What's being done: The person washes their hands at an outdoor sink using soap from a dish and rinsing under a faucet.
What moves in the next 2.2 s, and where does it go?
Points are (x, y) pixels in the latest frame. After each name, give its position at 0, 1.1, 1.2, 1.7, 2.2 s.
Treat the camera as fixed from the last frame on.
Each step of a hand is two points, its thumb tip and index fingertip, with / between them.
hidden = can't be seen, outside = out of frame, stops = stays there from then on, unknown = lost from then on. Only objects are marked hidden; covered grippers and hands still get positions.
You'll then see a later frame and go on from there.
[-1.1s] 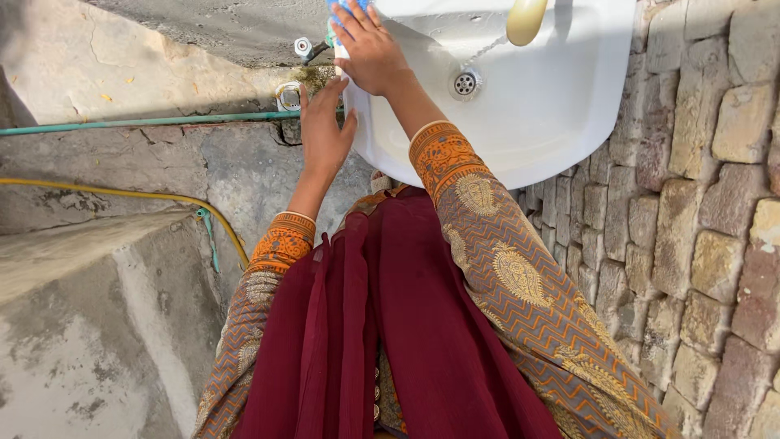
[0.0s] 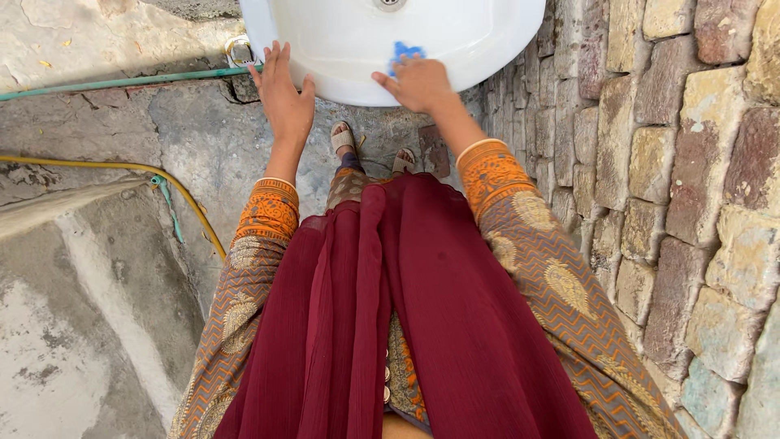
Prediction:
blue mesh scrubber: (406, 56) outside outside outside hidden
left hand: (309, 79)/(285, 45) (283, 4)/outside outside outside outside
right hand: (377, 77)/(396, 60) outside outside outside outside

